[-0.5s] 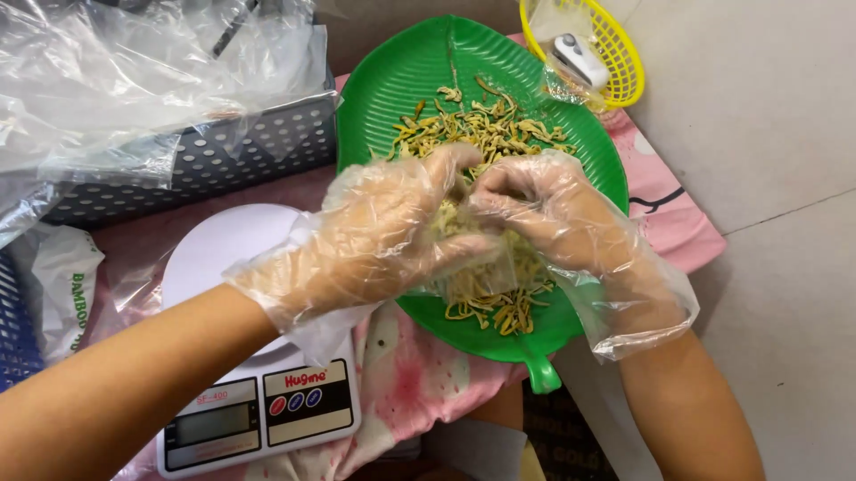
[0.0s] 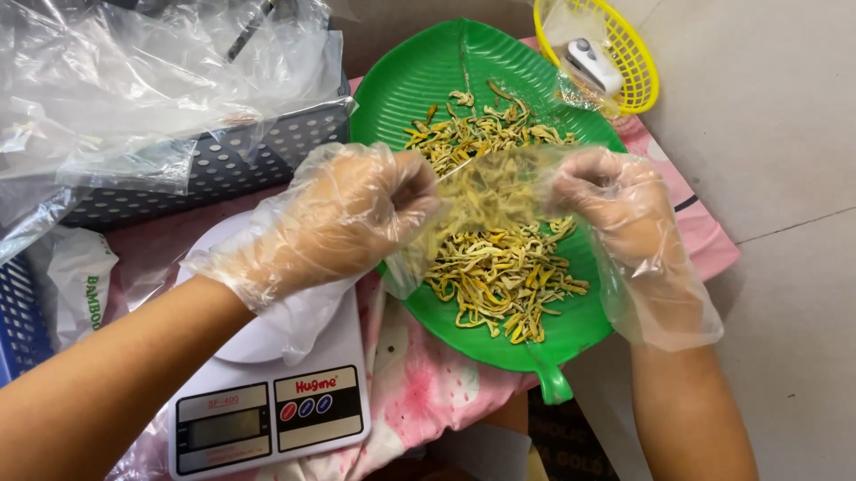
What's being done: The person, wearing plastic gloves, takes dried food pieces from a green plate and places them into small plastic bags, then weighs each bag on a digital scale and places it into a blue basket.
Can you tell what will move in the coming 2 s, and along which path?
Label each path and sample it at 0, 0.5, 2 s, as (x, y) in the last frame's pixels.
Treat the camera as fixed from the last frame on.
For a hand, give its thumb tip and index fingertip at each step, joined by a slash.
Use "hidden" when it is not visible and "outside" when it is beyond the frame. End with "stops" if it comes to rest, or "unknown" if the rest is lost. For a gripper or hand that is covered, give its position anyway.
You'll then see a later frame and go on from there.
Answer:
small clear plastic bag of dried food: (475, 207) (488, 266) (495, 262)
left hand: (433, 207)/(419, 210) (512, 246)/(514, 219) (498, 197)/(472, 232)
right hand: (551, 182)/(554, 187) (510, 238)/(573, 241) (581, 208)/(602, 244)

